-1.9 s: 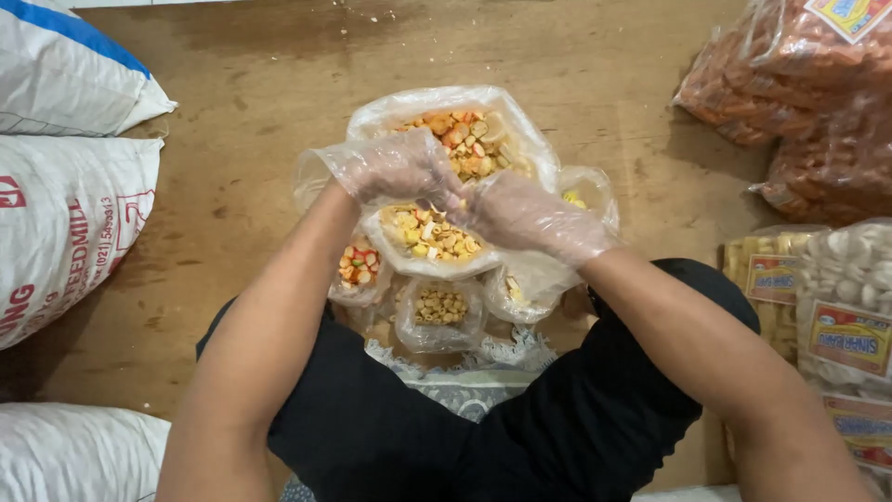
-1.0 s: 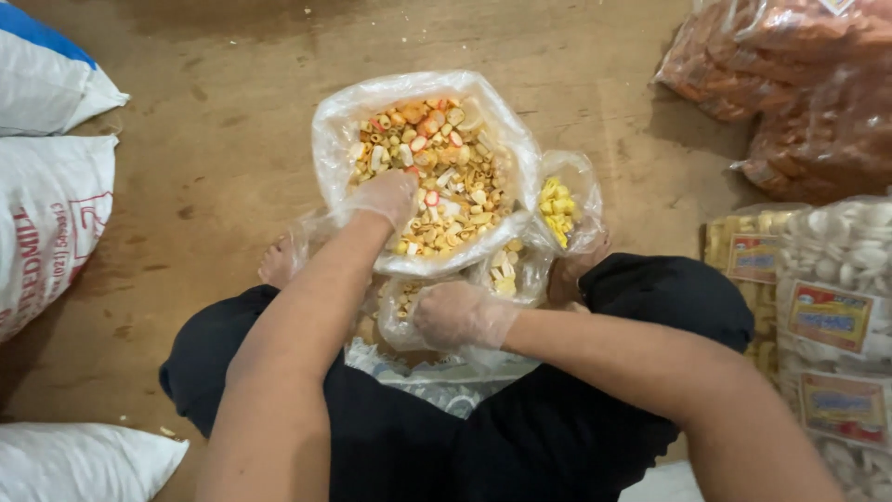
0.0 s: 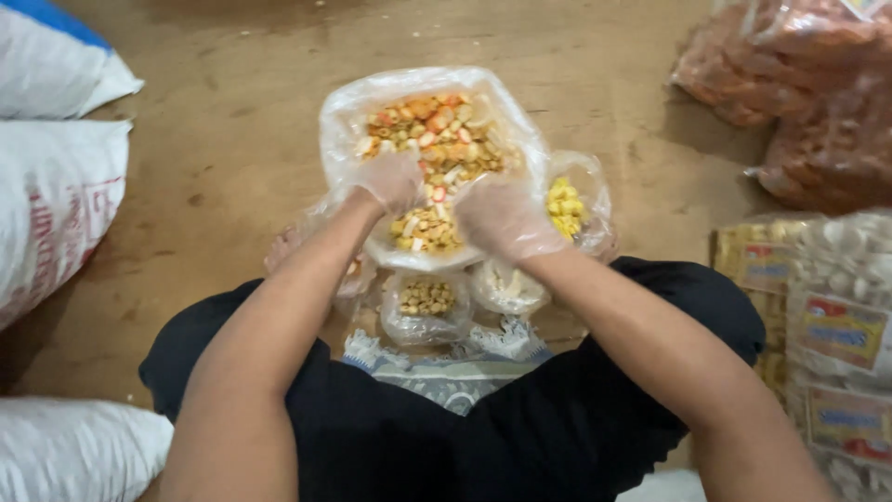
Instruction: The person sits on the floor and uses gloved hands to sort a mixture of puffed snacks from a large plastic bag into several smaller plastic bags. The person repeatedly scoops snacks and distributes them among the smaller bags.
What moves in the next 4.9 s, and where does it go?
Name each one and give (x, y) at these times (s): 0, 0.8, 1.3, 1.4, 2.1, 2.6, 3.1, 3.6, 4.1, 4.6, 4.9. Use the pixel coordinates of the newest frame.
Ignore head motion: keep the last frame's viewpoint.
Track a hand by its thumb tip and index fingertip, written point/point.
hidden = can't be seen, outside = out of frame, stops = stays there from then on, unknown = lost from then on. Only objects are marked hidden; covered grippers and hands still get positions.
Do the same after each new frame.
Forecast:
left hand: (426, 191)/(415, 186) (327, 269)/(316, 261) (309, 241)/(308, 221) (308, 230)/(309, 208) (358, 176)/(354, 174) (337, 250)/(348, 243) (349, 216)/(344, 210) (393, 141)/(387, 158) (381, 196)/(356, 174) (316, 217)/(313, 205) (346, 209)/(343, 198)
right hand: (491, 221)/(493, 231) (463, 206)/(464, 209) (442, 199)/(450, 212) (429, 198)/(437, 211) (358, 159)/(362, 171) (428, 174)/(427, 178) (426, 191)/(433, 198) (406, 139)/(398, 139) (422, 175)/(403, 162) (418, 183)/(420, 173) (452, 202)/(457, 209)

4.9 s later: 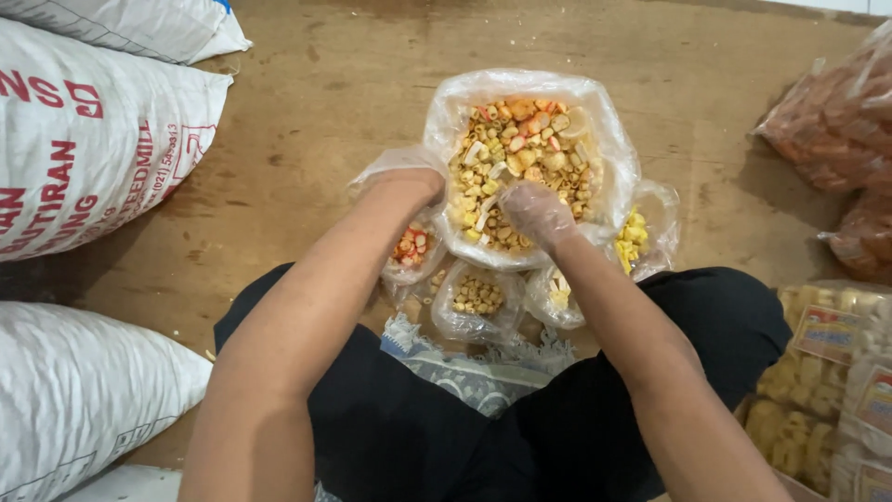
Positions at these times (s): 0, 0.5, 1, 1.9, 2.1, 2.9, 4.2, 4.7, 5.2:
left hand: (432, 194)/(430, 184) (477, 170)/(475, 164) (470, 186)/(465, 183) (453, 208)/(442, 209) (451, 206)/(443, 208) (487, 172)/(480, 185) (551, 214)/(555, 211) (508, 172)/(513, 168) (529, 180)/(522, 187)
right hand: (522, 208)/(524, 216) (498, 158)/(507, 153) (523, 180)/(525, 172) (528, 157)/(532, 164) (524, 144)/(525, 150) (523, 142)/(519, 141) (601, 230)/(593, 234) (601, 313)/(615, 303) (574, 284)/(587, 279)

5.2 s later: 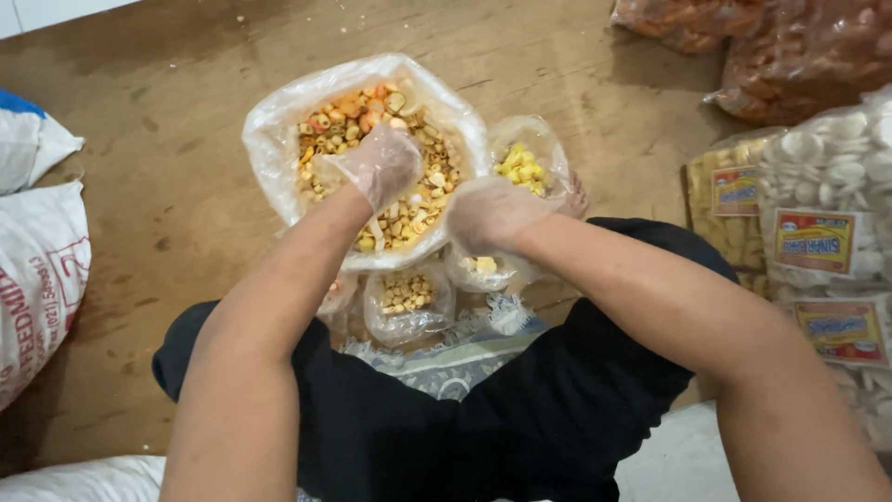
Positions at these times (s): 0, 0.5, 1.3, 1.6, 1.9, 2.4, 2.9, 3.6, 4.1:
left hand: (396, 160)/(396, 169) (360, 180)/(362, 179) (410, 182)/(417, 186) (392, 149)/(408, 161) (350, 172)/(350, 167) (365, 188)/(364, 181) (367, 197)/(365, 196) (399, 187)/(426, 182) (373, 205)/(380, 219)
right hand: (474, 245)/(485, 235) (484, 191)/(483, 183) (466, 192)/(476, 184) (436, 148)/(412, 144) (490, 234)/(508, 216) (494, 248)/(506, 238) (486, 225)/(493, 220) (452, 204)/(473, 190) (512, 254)/(525, 240)

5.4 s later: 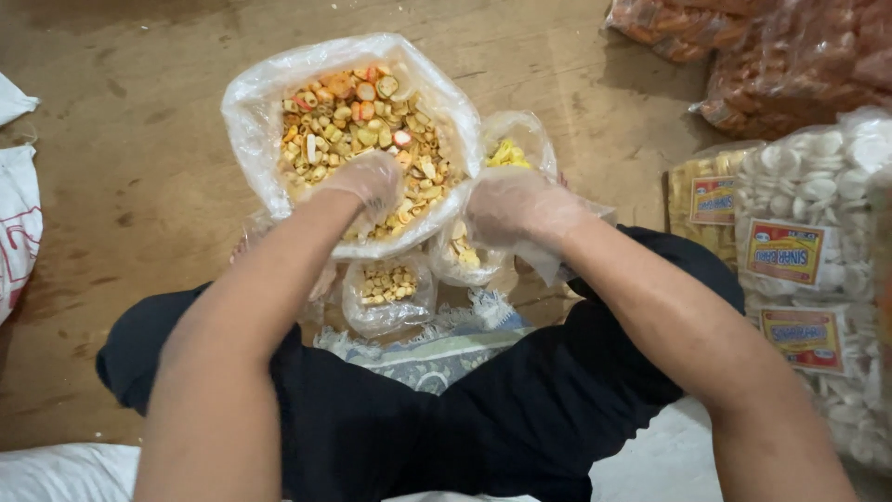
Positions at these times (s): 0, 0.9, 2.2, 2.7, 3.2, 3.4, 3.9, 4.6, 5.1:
orange snack piece: hidden hidden (444, 149) (470, 146) hidden hidden hidden hidden hidden
left hand: (399, 202)/(390, 198) (414, 208)/(423, 191) (427, 136)/(441, 142) (435, 156)/(438, 137) (382, 182)/(361, 191) (297, 249)/(284, 232) (262, 257)/(261, 240) (322, 209)/(305, 212) (290, 241)/(275, 226)
right hand: (485, 236)/(500, 231) (473, 212)/(490, 203) (466, 158)/(453, 142) (467, 157)/(475, 148) (444, 152)/(435, 151) (433, 144)/(435, 149) (408, 151)/(421, 158) (351, 180)/(362, 181) (361, 171)/(357, 166)

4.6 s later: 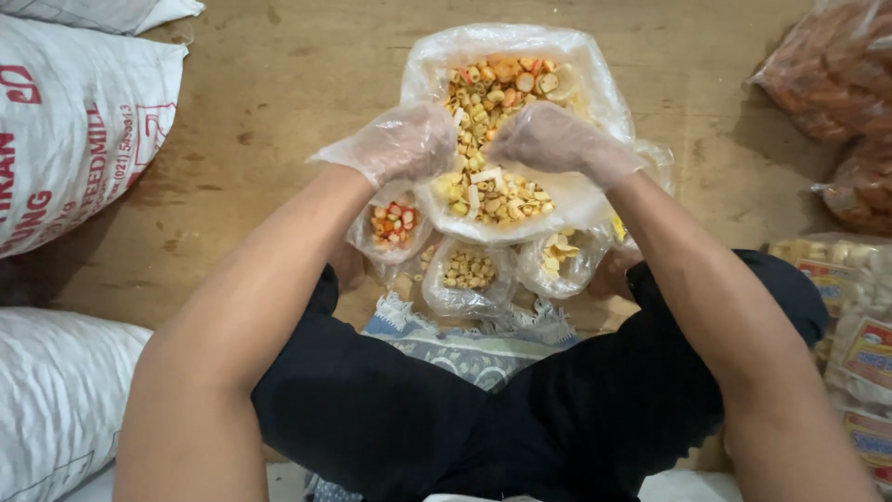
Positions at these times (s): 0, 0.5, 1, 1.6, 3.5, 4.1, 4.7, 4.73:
left hand: (460, 181)/(438, 179) (422, 203)/(405, 185) (396, 227)/(395, 203) (449, 179)/(443, 172) (406, 201)/(400, 197) (438, 217)/(421, 192) (508, 115)/(494, 129) (510, 116)/(495, 128)
right hand: (493, 162)/(499, 166) (504, 157)/(498, 150) (498, 168)/(505, 170) (471, 164)/(458, 159) (503, 105)/(496, 96) (510, 111)/(513, 112) (517, 108)/(514, 92) (521, 109)/(519, 88)

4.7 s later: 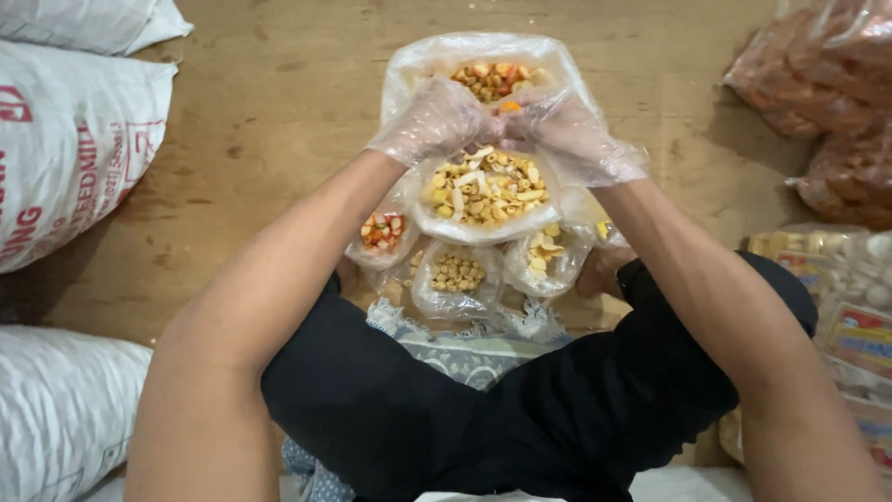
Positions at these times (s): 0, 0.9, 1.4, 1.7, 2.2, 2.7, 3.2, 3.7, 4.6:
red and white snack pieces: hidden (501, 168) (485, 153) (483, 133) (495, 146) (504, 140) (489, 135) hidden hidden
left hand: (490, 132)/(476, 144) (463, 113)/(495, 143) (417, 183)/(416, 175) (475, 138)/(468, 139) (488, 166)/(483, 160) (388, 215)/(379, 186) (487, 161)/(458, 168) (389, 215)/(389, 196) (434, 194)/(430, 191)
right hand: (499, 126)/(497, 107) (506, 176)/(498, 164) (487, 166)/(478, 147) (489, 146)/(485, 128) (499, 157)/(501, 148) (514, 150)/(512, 144) (491, 153)/(486, 149) (528, 128)/(532, 116) (500, 143)/(508, 141)

